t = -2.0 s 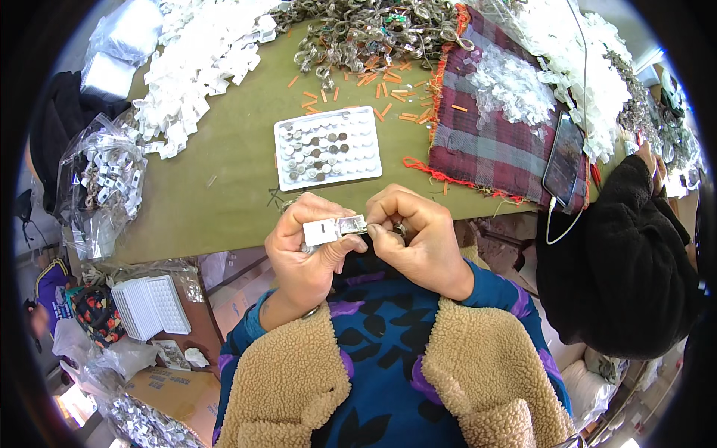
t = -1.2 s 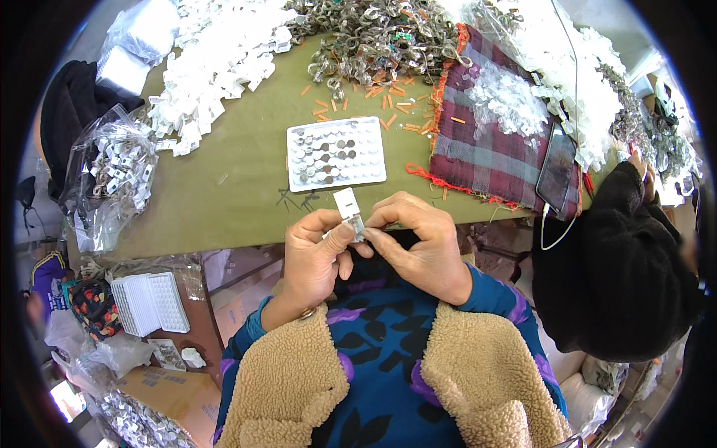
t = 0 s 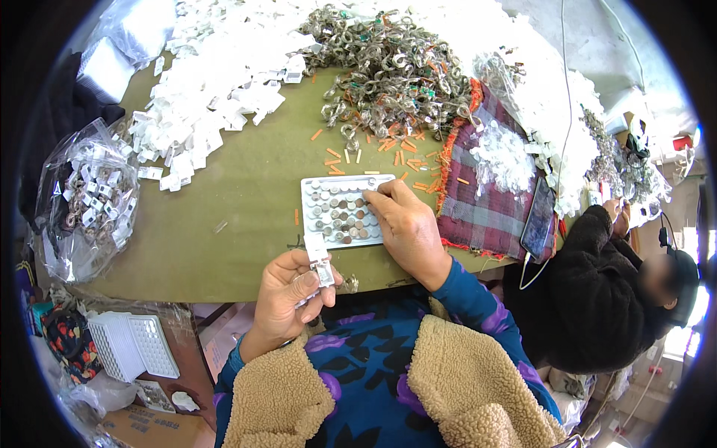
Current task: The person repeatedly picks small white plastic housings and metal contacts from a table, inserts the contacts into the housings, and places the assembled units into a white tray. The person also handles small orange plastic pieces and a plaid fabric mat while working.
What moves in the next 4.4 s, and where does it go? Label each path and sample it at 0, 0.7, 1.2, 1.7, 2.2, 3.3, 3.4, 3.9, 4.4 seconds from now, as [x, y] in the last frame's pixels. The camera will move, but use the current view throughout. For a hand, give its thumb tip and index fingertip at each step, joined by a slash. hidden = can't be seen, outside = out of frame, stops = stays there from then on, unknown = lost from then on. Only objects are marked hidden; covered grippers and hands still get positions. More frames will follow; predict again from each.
white plastic battery housing: [319, 260] [341, 277] [342, 277] [328, 269] [327, 277] [340, 264] [337, 263] [365, 281] [381, 295]
coiled wire bundle with circuit board: [350, 284] [365, 304] [365, 307] [364, 299] [363, 291] hidden hidden [393, 296] [401, 295]
left hand: [311, 272]/[323, 259] [332, 292]/[342, 275] [335, 291]/[346, 279] [333, 282]/[340, 268] [329, 283]/[337, 263] [336, 277]/[347, 272] [334, 275]/[345, 270] [369, 290]/[376, 280] [361, 284]/[376, 287]
right hand: [381, 208]/[372, 197] [366, 296]/[351, 287] [354, 297]/[351, 291] [365, 293]/[354, 280] [360, 231]/[364, 221] [365, 295]/[346, 284] [362, 295]/[345, 283] [388, 277]/[383, 262] [382, 312]/[391, 293]

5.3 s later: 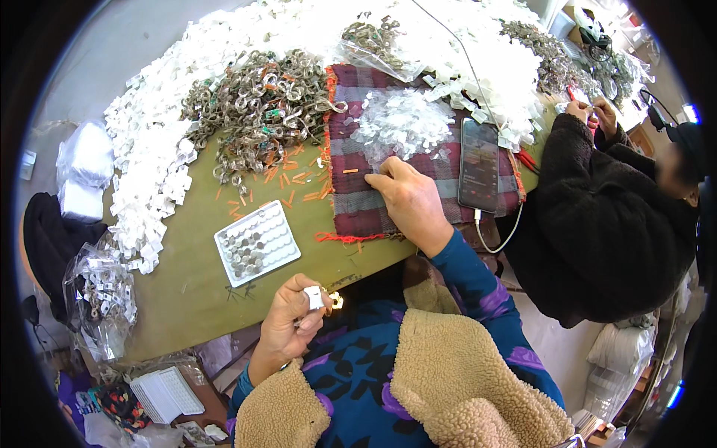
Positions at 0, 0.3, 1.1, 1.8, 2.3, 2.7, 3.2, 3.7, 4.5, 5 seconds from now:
white plastic battery housing: [314, 298] [314, 303] [308, 305] [304, 307] [300, 321] [308, 318] [306, 312] [304, 302] hidden hidden
coiled wire bundle with circuit board: [336, 300] [333, 308] [328, 307] [318, 302] hidden hidden hidden hidden hidden hidden
left hand: [299, 294]/[313, 287] [301, 300]/[312, 292] [292, 301]/[306, 294] [292, 309]/[301, 292] [295, 313]/[306, 307] [305, 309]/[313, 303] [297, 310]/[305, 302] [290, 293]/[298, 285] [162, 231]/[153, 236] [175, 252]/[170, 242]
right hand: [383, 186]/[375, 178] [383, 175]/[379, 161] [382, 181]/[377, 174] [322, 296]/[308, 290] [328, 323]/[282, 311] [328, 320]/[287, 306] [323, 307]/[318, 303] [313, 293]/[306, 287] [346, 238]/[339, 232] [294, 268]/[288, 264]

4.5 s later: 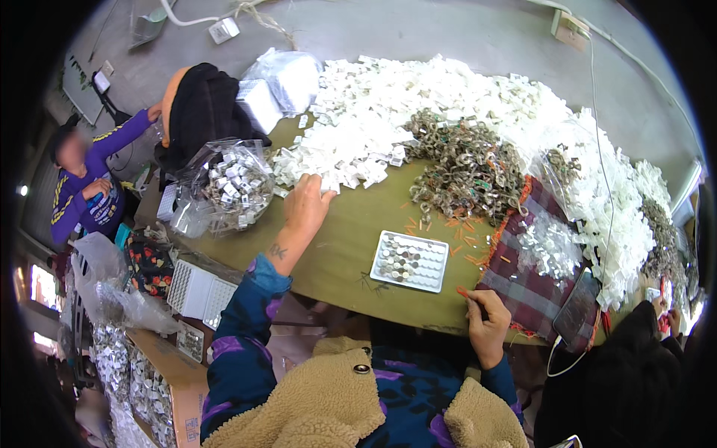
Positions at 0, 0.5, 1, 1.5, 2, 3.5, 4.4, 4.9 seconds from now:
white plastic battery housing: hidden [336, 206] [395, 278] [371, 276] [365, 273] [416, 319] [408, 302] [409, 307]
coiled wire bundle with circuit board: hidden hidden hidden hidden hidden [448, 288] [439, 312] [419, 316]
left hand: [327, 190]/[317, 187] [338, 215]/[338, 205] [372, 277]/[375, 262] [372, 282]/[382, 273] [365, 278]/[376, 273] [421, 330]/[428, 314] [418, 311]/[419, 294] [412, 317]/[419, 305]
right hand: [470, 301]/[469, 294] [433, 296]/[430, 290] [397, 289]/[403, 279] [429, 223]/[440, 226] [425, 215]/[436, 216] [452, 288]/[450, 285] [442, 309]/[443, 307] [423, 318]/[423, 316]

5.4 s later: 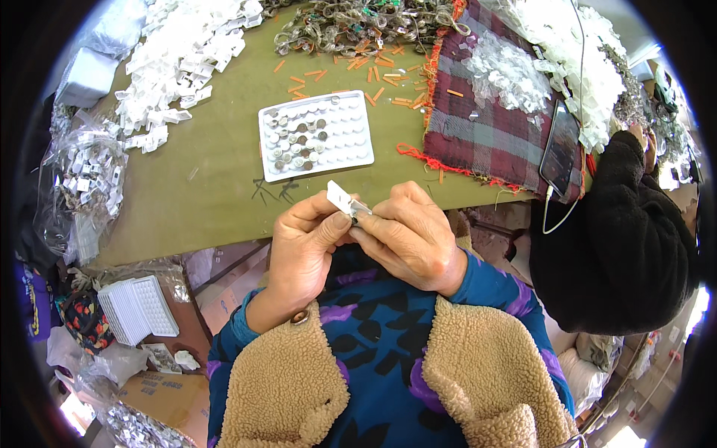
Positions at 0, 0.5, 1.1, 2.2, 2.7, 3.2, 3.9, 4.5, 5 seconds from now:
white plastic battery housing: [347, 203] [333, 224] [326, 222] [350, 205] [340, 199] [302, 203] [296, 198] [321, 200] [324, 205]
coiled wire bundle with circuit board: [360, 219] [362, 224] [393, 230] hidden hidden [327, 235] [324, 224] hidden hidden
left hand: [342, 216]/[353, 199] [351, 235]/[342, 215] [340, 230]/[339, 210] [345, 215]/[357, 200] [334, 214]/[346, 200] [291, 216]/[310, 199] [284, 210]/[305, 193] [306, 216]/[326, 200] [311, 222]/[327, 209]
right hand: [365, 232]/[364, 215] [375, 237]/[375, 229] [363, 234]/[367, 233] [364, 227]/[372, 217] [367, 229]/[356, 220] [351, 143]/[334, 128] [347, 131]/[326, 117] [343, 221]/[322, 213] [343, 235]/[324, 222]

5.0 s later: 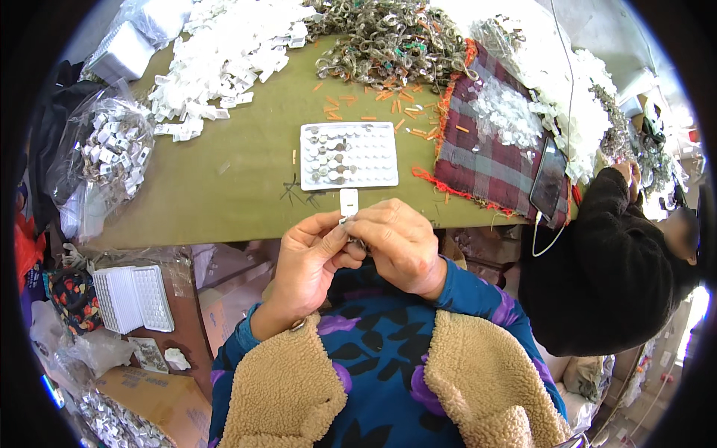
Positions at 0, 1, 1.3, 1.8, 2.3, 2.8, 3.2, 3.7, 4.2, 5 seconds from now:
white plastic battery housing: [350, 211] [330, 201] [344, 211] [353, 215] [340, 194] [383, 229] [378, 229] [387, 227] [383, 224] [381, 252]
coiled wire bundle with circuit board: hidden [360, 226] [368, 239] [377, 247] [387, 254] [396, 261] [401, 250] [408, 237] [396, 238] hidden
left hand: [335, 225]/[349, 216] [327, 212]/[337, 204] [329, 220]/[345, 209] [335, 225]/[353, 218] [339, 207]/[348, 201] [378, 239]/[383, 232] [364, 221]/[380, 222] [375, 218]/[387, 214] [368, 219]/[383, 211] [368, 243]/[380, 236]
right hand: [363, 239]/[353, 221] [368, 157]/[363, 146] [365, 221]/[362, 211] [364, 228]/[359, 218] [365, 230]/[351, 202] [375, 219]/[377, 214] [383, 247]/[393, 227] [476, 168]/[478, 162] [441, 195]/[435, 182] [403, 260]/[375, 229]

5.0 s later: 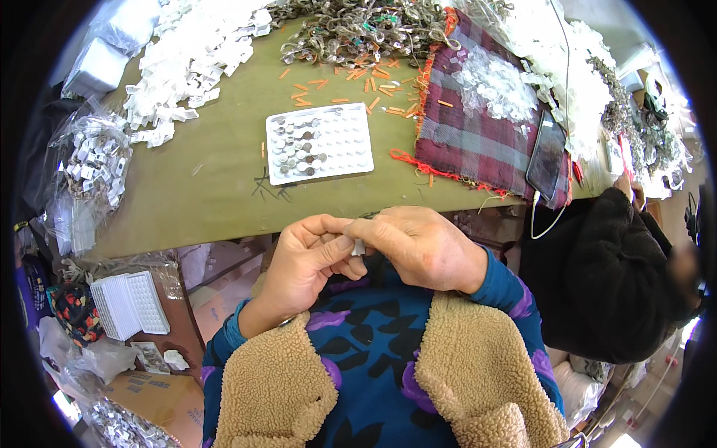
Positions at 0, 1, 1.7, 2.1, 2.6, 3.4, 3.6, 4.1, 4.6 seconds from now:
white plastic battery housing: hidden hidden [236, 179] [247, 183] [282, 194] [355, 202] [341, 203] [361, 248] [362, 226]
coiled wire bundle with circuit board: hidden hidden hidden hidden [387, 68] [386, 214] [374, 228] [363, 217] [409, 198]
left hand: [344, 235]/[358, 227] [222, 190]/[240, 183] [220, 182]/[246, 182] [233, 188]/[251, 186] [267, 201]/[296, 192] [344, 206]/[370, 197] [329, 210]/[355, 195] [370, 254]/[370, 236] [370, 236]/[374, 211]
right hand: [382, 252]/[345, 223] [243, 115]/[240, 111] [262, 200]/[252, 191] [299, 70]/[296, 61] [394, 69]/[397, 62] [383, 228]/[397, 227] [385, 247]/[390, 239] [380, 220]/[372, 218] [418, 195]/[414, 190]

